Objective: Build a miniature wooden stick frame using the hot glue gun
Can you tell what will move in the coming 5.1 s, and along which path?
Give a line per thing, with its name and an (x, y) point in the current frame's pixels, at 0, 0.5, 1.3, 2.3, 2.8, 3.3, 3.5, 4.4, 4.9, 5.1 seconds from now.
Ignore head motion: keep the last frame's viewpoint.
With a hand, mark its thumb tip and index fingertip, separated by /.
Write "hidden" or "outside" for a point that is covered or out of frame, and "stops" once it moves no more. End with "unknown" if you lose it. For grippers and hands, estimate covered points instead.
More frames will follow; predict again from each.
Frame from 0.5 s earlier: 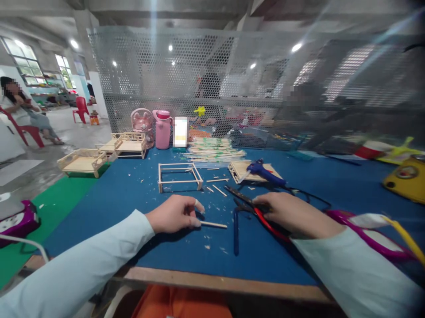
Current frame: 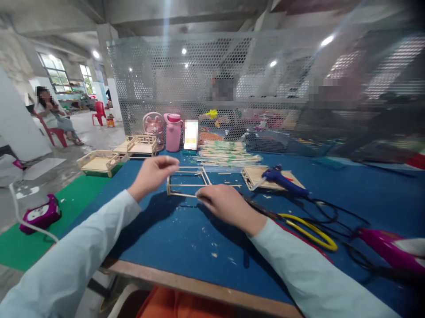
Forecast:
thin wooden stick: (189, 195) (187, 193) (188, 190) (194, 190) (194, 191) (197, 201) (219, 208) (223, 222) (220, 211) (203, 192)
blue-handled cutting pliers: (246, 247) (246, 247) (246, 247) (246, 247) (246, 247) (246, 247) (248, 238) (253, 200) (284, 232) (266, 217)
left hand: (180, 168)/(179, 167) (169, 169)/(169, 178) (180, 190)/(184, 173) (183, 190)/(190, 176) (184, 193)/(192, 177) (174, 173)/(178, 169) (218, 210)/(216, 208) (238, 221)/(226, 234) (230, 206)/(224, 221) (216, 185)/(216, 199)
right hand: (201, 197)/(198, 201) (196, 195)/(197, 198) (196, 193)/(196, 196) (225, 181)/(223, 182) (211, 193)/(211, 195) (217, 199)/(216, 200) (224, 208)/(223, 209) (273, 221)/(271, 245) (258, 235)/(237, 190) (255, 233)/(245, 197)

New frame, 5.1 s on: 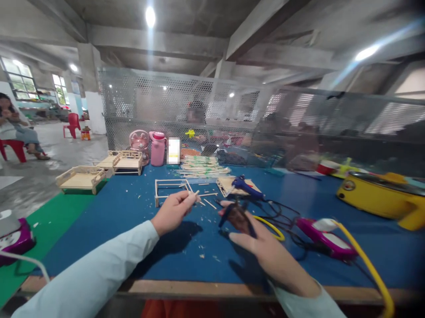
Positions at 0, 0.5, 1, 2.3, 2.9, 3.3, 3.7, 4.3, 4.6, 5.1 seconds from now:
thin wooden stick: (189, 201) (195, 204) (195, 202) (194, 208) (192, 211) (193, 208) (184, 205) (193, 212) (177, 205) (172, 202)
blue-handled cutting pliers: (236, 216) (219, 215) (222, 210) (218, 214) (209, 212) (214, 206) (223, 212) (234, 215) (241, 216) (253, 220)
left hand: (200, 194)/(199, 206) (201, 201)/(202, 211) (198, 201)/(202, 210) (200, 207)/(200, 218) (206, 212)/(202, 219) (208, 216)/(201, 219) (186, 205)/(195, 209) (194, 217)/(198, 199) (151, 175)/(151, 168) (151, 205)/(154, 179)
right hand: (230, 229)/(220, 202) (220, 229)/(209, 203) (213, 224)/(209, 208) (215, 225)/(207, 208) (215, 222)/(207, 202) (217, 222)/(204, 213) (217, 221)/(230, 208) (200, 215)/(197, 219) (195, 203)/(195, 208) (189, 206)/(186, 208)

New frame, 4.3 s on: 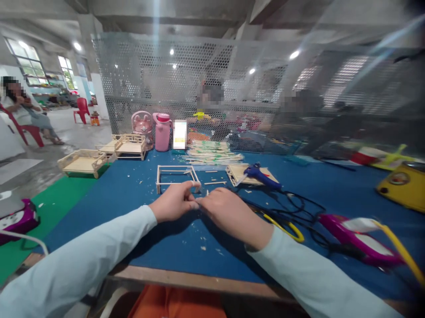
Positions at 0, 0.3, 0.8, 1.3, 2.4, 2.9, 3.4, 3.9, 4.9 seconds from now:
thin wooden stick: (197, 201) (181, 192) (176, 189) (177, 186) (184, 187) (182, 188) (183, 189) (177, 189) (173, 175)
blue-handled cutting pliers: (245, 206) (253, 208) (267, 213) stops
left hand: (198, 206)/(203, 188) (152, 160)/(152, 153) (153, 192)/(157, 165) (168, 189)/(174, 163) (173, 186)/(183, 160) (170, 185)/(181, 166) (169, 185)/(180, 169) (169, 189)/(180, 172) (164, 192)/(155, 162)
right hand: (205, 204)/(202, 208) (201, 191)/(200, 196) (194, 194)/(190, 195) (190, 192)/(187, 191) (218, 171)/(213, 162) (204, 187)/(199, 185) (201, 188)/(196, 182) (185, 191)/(185, 195) (184, 178)/(185, 180)

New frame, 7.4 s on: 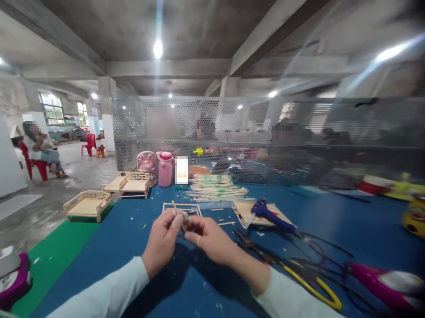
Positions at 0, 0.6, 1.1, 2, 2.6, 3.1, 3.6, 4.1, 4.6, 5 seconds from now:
thin wooden stick: (179, 219) (201, 237) (200, 237) (199, 235) (206, 239) (188, 215) (190, 223) stops
blue-handled cutting pliers: (256, 248) (256, 248) (263, 259) (253, 248) (224, 224) (225, 220) (213, 224) stops
left hand: (181, 213)/(185, 219) (207, 236)/(206, 249) (205, 237)/(203, 252) (204, 234)/(201, 249) (216, 241)/(213, 255) (193, 216)/(196, 218) (198, 223)/(201, 232) (197, 224)/(202, 226) (199, 226)/(205, 227) (197, 226)/(206, 225)
right hand: (185, 234)/(182, 232) (260, 272)/(270, 270) (270, 276)/(276, 289) (261, 257)/(263, 265) (219, 234)/(212, 227) (230, 237)/(214, 208) (225, 244)/(208, 212) (227, 245)/(206, 216) stops

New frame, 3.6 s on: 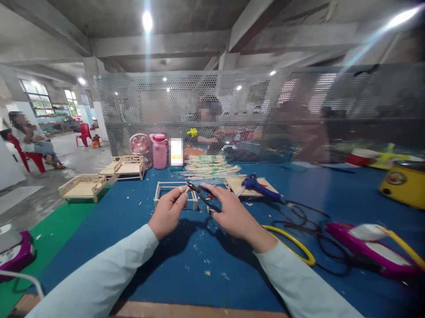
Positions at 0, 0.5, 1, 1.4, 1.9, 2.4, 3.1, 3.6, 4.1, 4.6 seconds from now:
blue-handled cutting pliers: (205, 196) (204, 197) (205, 197) (206, 198) (205, 197) (215, 188) (204, 198) stops
left hand: (189, 193)/(192, 202) (188, 194)/(193, 197) (189, 195)/(196, 197) (188, 196)/(197, 196) (188, 196)/(194, 199) (187, 194)/(193, 198) (190, 194)/(193, 203) (191, 195)/(195, 204) (192, 196)/(198, 194) (192, 196)/(199, 198)
right hand: (216, 211)/(200, 185) (217, 212)/(198, 189) (218, 213)/(197, 190) (219, 213)/(200, 190) (216, 210)/(201, 191) (218, 203)/(208, 182) (216, 214)/(197, 186) stops

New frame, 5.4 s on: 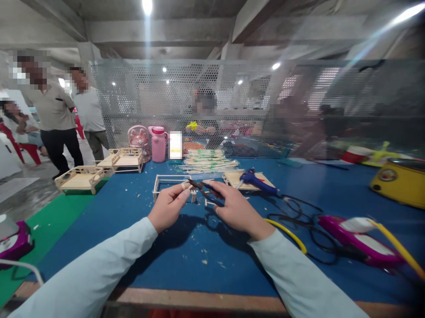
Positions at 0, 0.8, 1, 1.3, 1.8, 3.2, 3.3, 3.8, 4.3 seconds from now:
thin wooden stick: (185, 190) (185, 191) (184, 190) (184, 191) (182, 190) (198, 214) (199, 213) (173, 197) (173, 198)
blue-handled cutting pliers: (207, 192) (205, 192) (205, 192) (205, 192) (202, 191) (239, 207) (240, 208) (245, 215) (245, 215)
left hand: (191, 189)/(199, 187) (191, 189)/(196, 196) (191, 189)/(195, 196) (190, 189)/(198, 190) (190, 188)/(194, 193) (198, 216)/(203, 193) (197, 217)/(203, 191) (145, 185)/(150, 173) (156, 204)/(153, 175)
right hand: (216, 205)/(200, 183) (217, 207)/(197, 181) (216, 206)/(198, 181) (216, 206)/(200, 183) (212, 204)/(200, 183) (229, 216)/(223, 197) (211, 216)/(205, 209) (187, 203)/(186, 207) (189, 204)/(186, 204)

